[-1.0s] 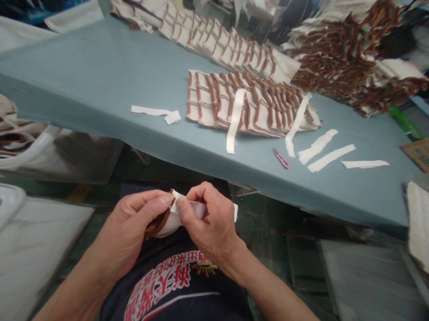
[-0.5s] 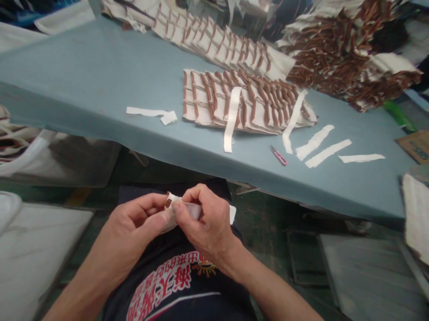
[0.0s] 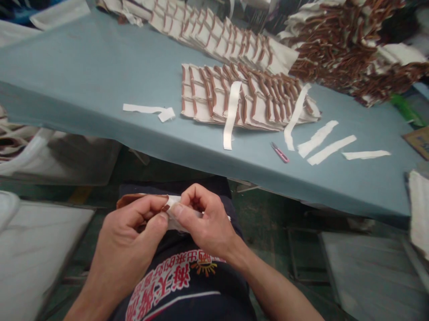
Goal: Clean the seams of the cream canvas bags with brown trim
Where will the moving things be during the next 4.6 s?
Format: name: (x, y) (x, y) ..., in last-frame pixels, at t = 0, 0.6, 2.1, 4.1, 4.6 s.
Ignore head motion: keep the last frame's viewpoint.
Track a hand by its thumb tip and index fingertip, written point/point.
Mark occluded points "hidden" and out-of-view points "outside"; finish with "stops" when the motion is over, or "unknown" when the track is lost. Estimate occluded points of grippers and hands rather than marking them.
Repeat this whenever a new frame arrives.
cream canvas bag with brown trim: (168, 214) (183, 228) (164, 243) (173, 238) (177, 243)
white cloth strip: (176, 205) (192, 233) (155, 269) (181, 271) (176, 273)
left hand: (164, 214)/(176, 214) (176, 217)/(184, 227) unknown
right hand: (163, 209)/(185, 214) (172, 218)/(191, 211) (119, 254)/(164, 208) (179, 226)/(183, 230) (180, 227)/(181, 232)

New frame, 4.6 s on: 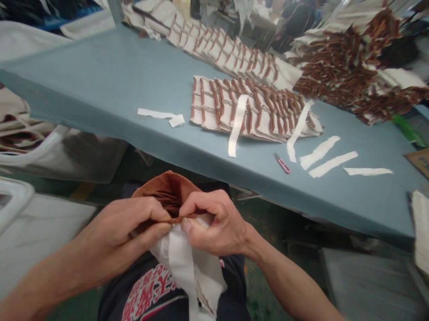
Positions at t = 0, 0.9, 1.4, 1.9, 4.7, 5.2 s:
cream canvas bag with brown trim: (184, 239) (186, 257) (193, 253) (196, 253) hidden hidden
white cloth strip: (183, 266) (185, 280) (182, 275) hidden hidden hidden
left hand: (165, 222)/(161, 235) (164, 212)/(149, 248) (174, 225)/(154, 251) unknown
right hand: (188, 224)/(188, 229) (185, 233)/(184, 240) (183, 243)/(187, 236) (181, 222)/(205, 237) (170, 184)/(175, 195) (195, 182)/(195, 186)

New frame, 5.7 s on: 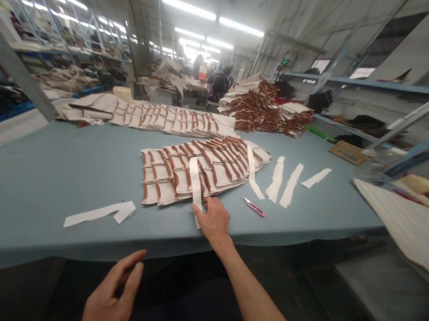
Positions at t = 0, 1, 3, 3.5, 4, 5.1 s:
long white cloth strip: (196, 190) (197, 199) stops
left hand: (148, 259)/(147, 250) (194, 220)/(190, 225) unknown
right hand: (198, 206)/(202, 203) (195, 205)/(197, 213) (162, 206)/(158, 194) unknown

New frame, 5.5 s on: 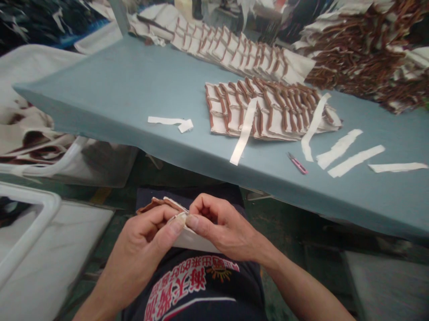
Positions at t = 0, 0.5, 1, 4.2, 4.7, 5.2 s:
cream canvas bag with brown trim: (184, 230) (180, 226) (180, 228) hidden hidden (169, 201)
white cloth strip with folded end: (170, 121) (170, 121) (170, 121) (170, 121) (169, 120) (187, 169)
left hand: (183, 219)/(180, 239) (176, 219)/(188, 232) (181, 219)/(190, 228) unknown
right hand: (176, 221)/(195, 224) (170, 226)/(192, 225) (189, 228)/(196, 226) (191, 124)/(177, 115) (187, 124)/(185, 126) (187, 161)/(195, 170)

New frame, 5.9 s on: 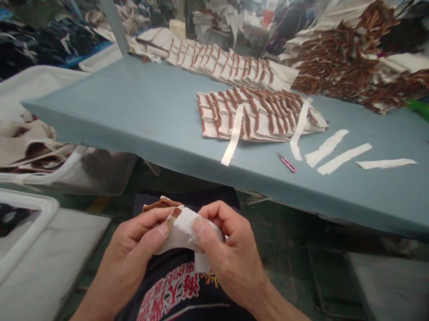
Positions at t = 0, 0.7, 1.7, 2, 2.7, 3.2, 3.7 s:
cream canvas bag with brown trim: (173, 228) (172, 226) (177, 219) (173, 224) (176, 247) (180, 245) (181, 248)
white cloth strip with folded end: (194, 230) (185, 223) (182, 233) (188, 243) (177, 262) stops
left hand: (167, 223)/(176, 216) (177, 218)/(177, 214) (162, 206)/(161, 210) (171, 215)/(170, 225) (172, 240)/(162, 254) (173, 238)/(173, 248) (169, 239)/(177, 245)
right hand: (191, 220)/(196, 232) (182, 217)/(185, 226) (197, 253)/(201, 275) (201, 227)/(208, 212) (140, 255)/(175, 226) (169, 208)/(179, 220) (164, 240)/(185, 234)

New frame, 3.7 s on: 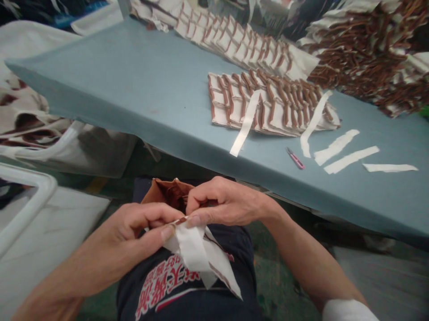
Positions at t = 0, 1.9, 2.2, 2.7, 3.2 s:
white cloth strip with folded end: (194, 251) (194, 254) (194, 258) (197, 268) (184, 248)
left hand: (181, 228)/(187, 234) (153, 220)/(172, 214) (170, 228)/(169, 238) (187, 222)/(164, 248) (185, 203)/(164, 238)
right hand: (179, 229)/(197, 223) (196, 226)/(197, 230) (196, 224)/(198, 233) (188, 233)/(202, 238) (186, 219)/(196, 227)

